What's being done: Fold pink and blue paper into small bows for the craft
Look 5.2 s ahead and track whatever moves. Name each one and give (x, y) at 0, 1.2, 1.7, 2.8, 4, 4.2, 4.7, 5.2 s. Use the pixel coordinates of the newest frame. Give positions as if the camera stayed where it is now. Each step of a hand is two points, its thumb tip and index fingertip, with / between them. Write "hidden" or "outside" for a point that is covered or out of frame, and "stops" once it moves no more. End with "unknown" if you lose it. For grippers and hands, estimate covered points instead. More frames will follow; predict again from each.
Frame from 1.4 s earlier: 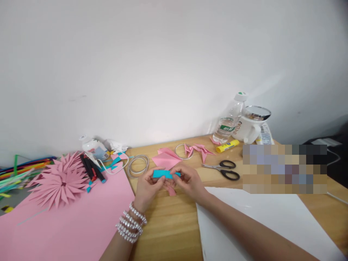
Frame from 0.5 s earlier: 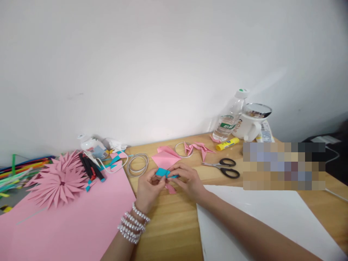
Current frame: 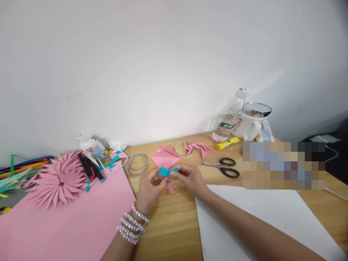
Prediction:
left hand: (171, 179)/(169, 175) (171, 179)/(167, 171) (172, 178)/(167, 174) (162, 178)/(163, 170) (161, 173)/(159, 165) (160, 172)/(159, 165) (163, 174)/(164, 169) (168, 178)/(169, 177)
right hand: (171, 174)/(172, 176) (170, 180)/(170, 174) (170, 178)/(170, 173) (173, 170)/(174, 169) (173, 171)/(172, 168) (174, 170)/(173, 168) (173, 173)/(173, 171) (171, 174)/(175, 175)

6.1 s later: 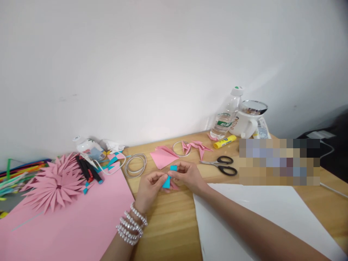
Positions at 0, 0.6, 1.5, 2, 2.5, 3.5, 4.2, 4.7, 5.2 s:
left hand: (168, 176)/(171, 179) (172, 180)/(170, 182) (173, 180)/(175, 190) (173, 183)/(176, 193) (172, 179)/(174, 188) (171, 182)/(172, 191) (171, 179)/(173, 185) (167, 180)/(170, 179) (170, 179)/(170, 172)

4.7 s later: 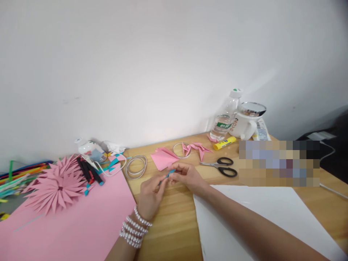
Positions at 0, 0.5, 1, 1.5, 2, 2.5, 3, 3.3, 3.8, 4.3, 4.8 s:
small blue folded paper bow: (169, 175) (165, 176) (170, 186) (167, 177) (166, 176) (167, 179) (169, 183) (168, 186) (171, 183) (169, 184) (166, 187)
left hand: (167, 182)/(170, 180) (170, 180)/(170, 173) (173, 181)/(170, 185) (168, 177)/(165, 182) (168, 177)/(163, 183) (167, 177)/(163, 183) (170, 180)/(166, 186) (172, 181)/(167, 187) (172, 183)/(169, 188) (172, 182)/(168, 187) (171, 181)/(168, 184)
right hand: (171, 177)/(170, 174) (170, 177)/(170, 170) (169, 178)/(171, 174) (169, 174)/(170, 176) (168, 178)/(171, 179) (169, 177)/(169, 181) (172, 178)/(170, 181) (170, 182)/(168, 182) stops

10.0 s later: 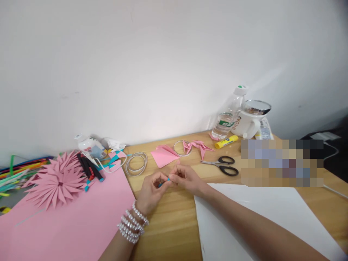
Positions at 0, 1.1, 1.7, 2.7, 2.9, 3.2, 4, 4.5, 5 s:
small blue folded paper bow: (165, 181) (165, 171) (165, 172) (168, 170) (168, 173) (168, 177) (167, 182) (168, 174) (167, 175)
left hand: (173, 182)/(169, 186) (167, 175)/(163, 173) (165, 173)/(167, 166) (171, 181)/(170, 168) (169, 176)/(169, 173) (169, 177)/(168, 181) (172, 178)/(170, 185) (169, 176)/(167, 181) (169, 176)/(166, 181)
right hand: (169, 177)/(173, 180) (169, 178)/(168, 177) (168, 181)/(163, 173) (170, 171)/(169, 174) (169, 173)/(169, 175) (169, 174)/(169, 176) (171, 177)/(172, 181) (169, 176)/(168, 176) (170, 175)/(169, 179)

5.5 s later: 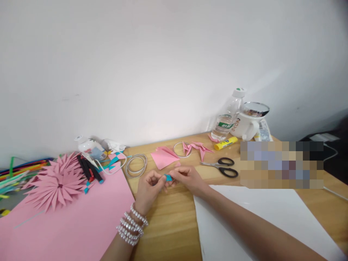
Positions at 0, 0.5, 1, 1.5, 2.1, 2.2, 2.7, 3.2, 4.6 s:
small blue folded paper bow: (169, 178) (168, 180) (167, 185) (167, 185) (168, 180) (168, 180) (169, 185) (168, 185) (165, 189)
left hand: (168, 177)/(164, 183) (170, 179)/(168, 184) (171, 181)/(169, 187) (172, 181)/(170, 187) (172, 182)/(169, 186) (172, 182)/(168, 187) (172, 181)/(171, 186) (171, 182)/(169, 187) (170, 181)/(168, 187)
right hand: (171, 174)/(169, 182) (171, 181)/(168, 181) (172, 183)/(171, 181) (172, 182)/(170, 182) (171, 183)/(168, 182) (171, 182)/(169, 183) (169, 177)/(172, 183) (169, 177)/(170, 183) (171, 185)/(168, 183)

